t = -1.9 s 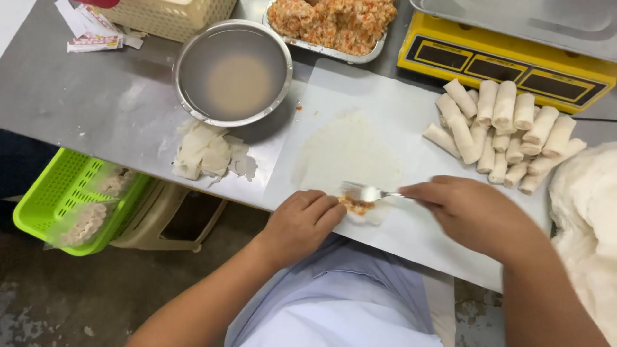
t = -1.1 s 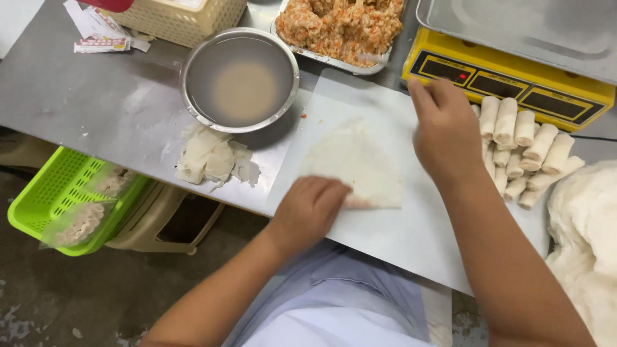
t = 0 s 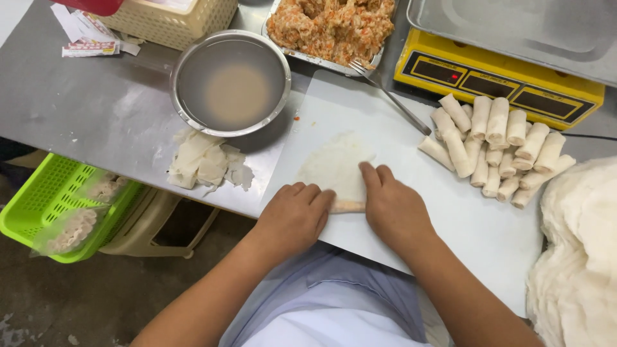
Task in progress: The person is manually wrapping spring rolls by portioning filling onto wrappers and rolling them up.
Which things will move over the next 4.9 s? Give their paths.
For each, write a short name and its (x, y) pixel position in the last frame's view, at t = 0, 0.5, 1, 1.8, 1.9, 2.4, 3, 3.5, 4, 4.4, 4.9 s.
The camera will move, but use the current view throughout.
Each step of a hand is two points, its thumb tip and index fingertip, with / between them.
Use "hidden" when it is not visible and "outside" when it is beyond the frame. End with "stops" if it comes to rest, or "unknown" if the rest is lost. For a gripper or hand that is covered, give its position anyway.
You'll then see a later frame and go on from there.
spring roll wrapper: (342, 178) (350, 176) (356, 176) (346, 167) (345, 168) (348, 169) (347, 202) (343, 197) (347, 205) (344, 202) (346, 197)
left hand: (325, 206)/(329, 198) (314, 202)/(313, 198) (350, 210)/(355, 202) (337, 212)/(348, 202) (337, 212)/(346, 202) (337, 180)/(338, 177) (339, 222)/(339, 211) (340, 221)/(342, 212) (342, 225)/(341, 217) (338, 223)/(337, 216) (338, 208)/(338, 202)
right hand: (373, 188)/(367, 168) (346, 217)/(326, 195) (380, 227)/(367, 199) (355, 210)/(352, 204) (358, 211)/(353, 203) (357, 181)/(361, 155) (329, 120)/(283, 85) (315, 95)/(263, 40) (370, 190)/(326, 170) (408, 207)/(364, 179) (348, 211)/(348, 204)

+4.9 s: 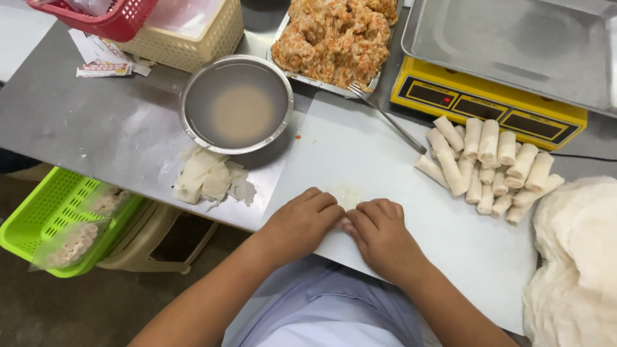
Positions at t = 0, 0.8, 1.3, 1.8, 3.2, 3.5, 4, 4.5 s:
metal fork: (388, 118) (388, 118) (388, 118) (388, 118) (388, 118) (388, 118) (388, 118) (386, 158)
spring roll wrapper: (345, 212) (349, 183) (346, 208) (462, 163) stops
spring roll wrapper: hidden hidden hidden outside (376, 163) (359, 159) (341, 211) (331, 189)
left hand: (338, 223)/(338, 217) (340, 164)/(338, 167) (342, 212)/(347, 197) (350, 233)/(359, 224) (349, 153)/(362, 121) (336, 185)/(348, 172) (350, 199)/(344, 164) (385, 276)/(390, 226)
right hand: (347, 226)/(347, 219) (365, 156)/(364, 139) (358, 220)/(356, 203) (519, 202)/(520, 187) (404, 113)/(405, 117) (405, 167)/(389, 151) (352, 209)/(347, 184) (407, 89)/(401, 71)

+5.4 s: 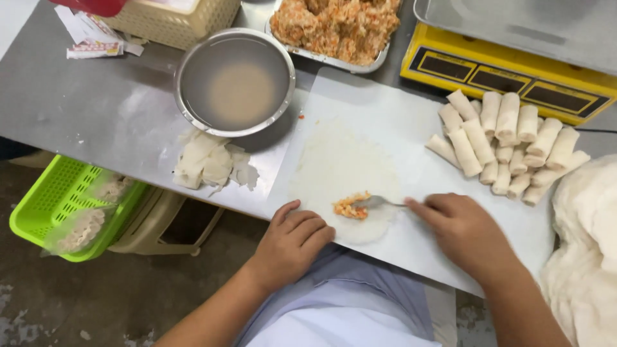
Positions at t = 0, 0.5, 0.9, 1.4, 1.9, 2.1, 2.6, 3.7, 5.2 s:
metal fork: (393, 202) (382, 212) (387, 186) (390, 126) (391, 71) stops
spring roll wrapper: (345, 181) (347, 181) (344, 182) (356, 171) (345, 173) (344, 172) (347, 169) (357, 171) (350, 180)
left hand: (326, 230)/(329, 234) (340, 228)/(350, 229) (344, 241)/(345, 239) (326, 164)/(338, 163) (333, 211)/(331, 212) (337, 209)/(330, 207) (323, 192)/(325, 183) (334, 202)/(355, 195) (340, 215)/(350, 206)
right hand: (428, 217)/(406, 197) (424, 225)/(391, 210) (420, 205)/(402, 190) (392, 65)/(391, 65) (350, 217)/(348, 209) (356, 215)/(355, 204) (382, 181)/(376, 169) (381, 210)/(370, 195) (362, 125)/(364, 126)

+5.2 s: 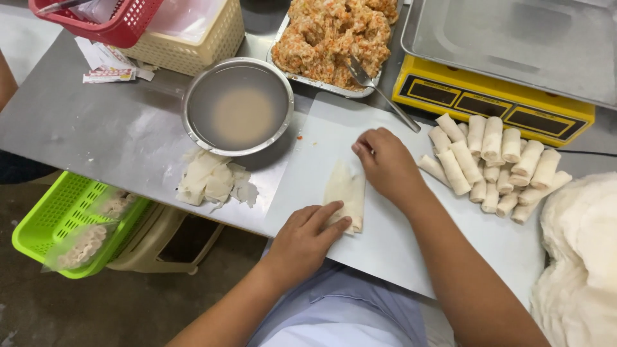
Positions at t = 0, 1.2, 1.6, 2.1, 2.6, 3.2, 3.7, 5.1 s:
spring roll wrapper: (346, 198) (350, 209) (349, 218) (346, 212) stops
left hand: (337, 231)/(346, 222) (336, 244)/(349, 238) (337, 246)/(348, 237) (343, 245)/(348, 235) (344, 246)/(344, 238) (342, 251)/(344, 239) (328, 242)/(334, 246) (345, 251)/(346, 240)
right hand: (357, 146)/(359, 147) (359, 171)/(358, 146) (324, 134)/(283, 106) (298, 101)/(264, 43) (390, 207)/(347, 185) (374, 201)/(328, 178) (362, 235)/(352, 220) (385, 197)/(369, 190)

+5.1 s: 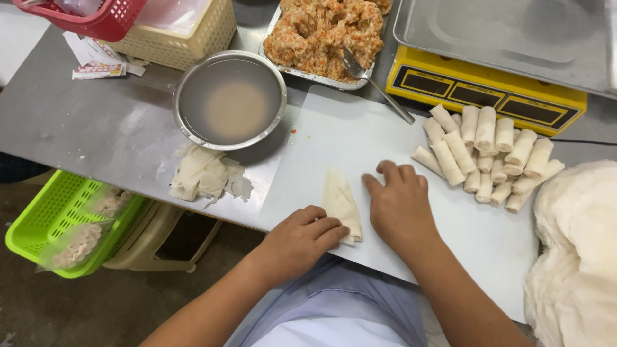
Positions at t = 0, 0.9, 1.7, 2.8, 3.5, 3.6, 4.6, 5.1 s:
spring roll wrapper: (341, 205) (348, 203) (347, 198) (346, 207) (347, 202) (344, 206) (349, 171) (369, 242)
left hand: (342, 243)/(343, 231) (351, 221)/(350, 212) (352, 218)/(355, 217) (346, 224)/(344, 216) (338, 202)/(339, 199) (337, 216)/(338, 211) (335, 166)/(341, 157) (356, 240)/(366, 218)
right hand: (381, 188)/(365, 182) (367, 195)/(365, 189) (372, 186)/(364, 187) (357, 227)/(354, 226) (355, 204)/(358, 206) (348, 214)/(349, 214) (356, 167)/(358, 158) (386, 249)/(382, 235)

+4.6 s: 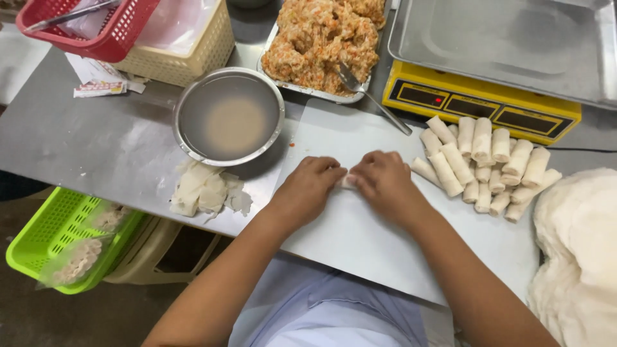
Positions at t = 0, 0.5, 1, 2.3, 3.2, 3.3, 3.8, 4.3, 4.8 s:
spring roll wrapper: (348, 181) (367, 254) (420, 133) stops
spring roll wrapper: hidden outside outside (497, 243) outside outside outside (447, 193) (346, 197)
spring roll wrapper: hidden hidden hidden hidden (462, 245) outside (609, 239) stops
left hand: (334, 177)/(340, 168) (355, 253)/(365, 230) (355, 247)/(366, 236) (436, 212)/(439, 217) (474, 240)/(532, 220) (577, 255)/outside (604, 260)/outside (417, 167)/(421, 152) (364, 225)/(364, 197)
right hand: (354, 178)/(356, 169) (387, 260)/(382, 246) (531, 227)/(566, 215) (441, 264)/(438, 233) outside unknown

